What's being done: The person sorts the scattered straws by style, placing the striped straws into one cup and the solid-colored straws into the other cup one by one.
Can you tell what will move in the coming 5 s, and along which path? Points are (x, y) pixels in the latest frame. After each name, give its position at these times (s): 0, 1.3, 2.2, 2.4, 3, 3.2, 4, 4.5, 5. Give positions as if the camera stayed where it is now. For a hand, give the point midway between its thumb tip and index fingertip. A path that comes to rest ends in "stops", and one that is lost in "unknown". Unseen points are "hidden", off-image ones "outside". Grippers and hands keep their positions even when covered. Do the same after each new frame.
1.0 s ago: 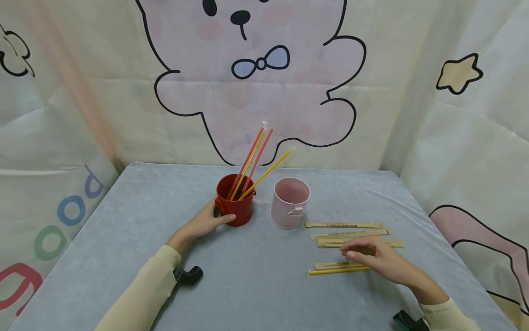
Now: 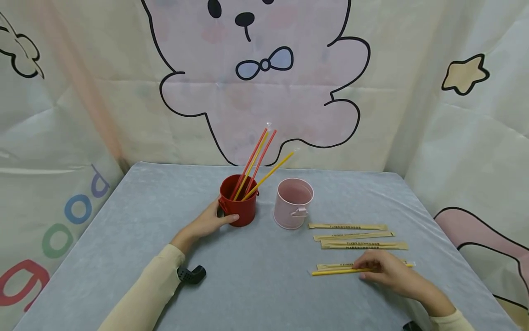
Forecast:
yellow plastic straw: (358, 270) (349, 239) (312, 168) (304, 161) (299, 156) (301, 155) (261, 181) stops
right hand: (360, 275) (349, 240) (311, 171) (303, 164) (302, 156) (303, 153) (261, 182) (263, 183) (265, 184)

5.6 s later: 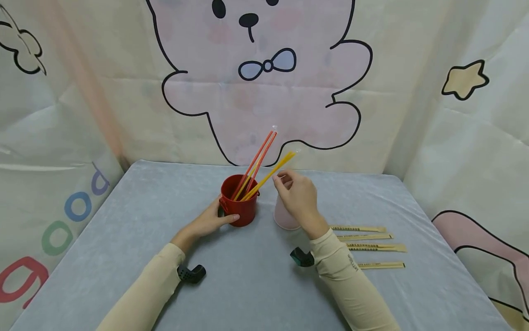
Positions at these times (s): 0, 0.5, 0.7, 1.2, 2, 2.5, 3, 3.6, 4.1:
left hand: (240, 203) (240, 203) (240, 203) (238, 202) (228, 193) (217, 182) (227, 181) (272, 210) (289, 210)
right hand: (279, 178) (283, 176) (285, 176) (290, 174) (319, 177) (332, 187) (341, 201) (343, 210) (344, 222)

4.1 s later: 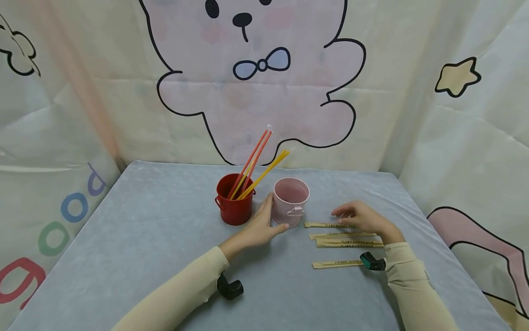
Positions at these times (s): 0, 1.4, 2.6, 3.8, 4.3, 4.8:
tan paper-wrapped straw: (341, 225) (341, 222) (363, 179) (341, 171) (322, 181) (311, 190)
right hand: (340, 220) (344, 223) (365, 181) (348, 169) (323, 180) (318, 187)

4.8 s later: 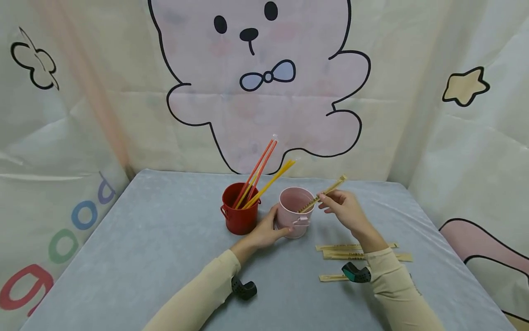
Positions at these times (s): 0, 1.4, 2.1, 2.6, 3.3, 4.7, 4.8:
tan paper-wrapped straw: (353, 246) (353, 246) (353, 245) (355, 234) (365, 203) (336, 189) (329, 193)
right hand: (324, 196) (339, 213) (354, 247) (357, 236) (369, 206) (339, 187) (333, 191)

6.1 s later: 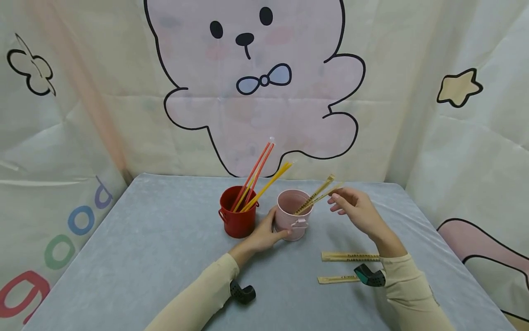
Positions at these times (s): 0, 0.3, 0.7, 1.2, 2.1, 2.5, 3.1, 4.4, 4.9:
tan paper-wrapped straw: (363, 255) (363, 255) (363, 255) (363, 255) (359, 257) (357, 254) (355, 252) (371, 210) (360, 189)
right hand: (334, 197) (332, 199) (343, 220) (348, 248) (356, 258) (354, 255) (352, 253) (376, 208) (369, 182)

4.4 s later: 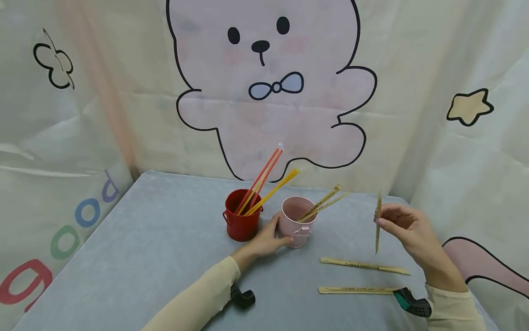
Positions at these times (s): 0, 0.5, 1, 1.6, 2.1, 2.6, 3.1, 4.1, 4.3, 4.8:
tan paper-wrapped straw: (379, 222) (370, 199) (375, 193) (370, 186) (352, 192) (341, 196) (331, 202) (322, 207) stops
right hand: (383, 220) (378, 193) (386, 185) (378, 185) (362, 189) (347, 194) (337, 201) (325, 208) (325, 208) (339, 212)

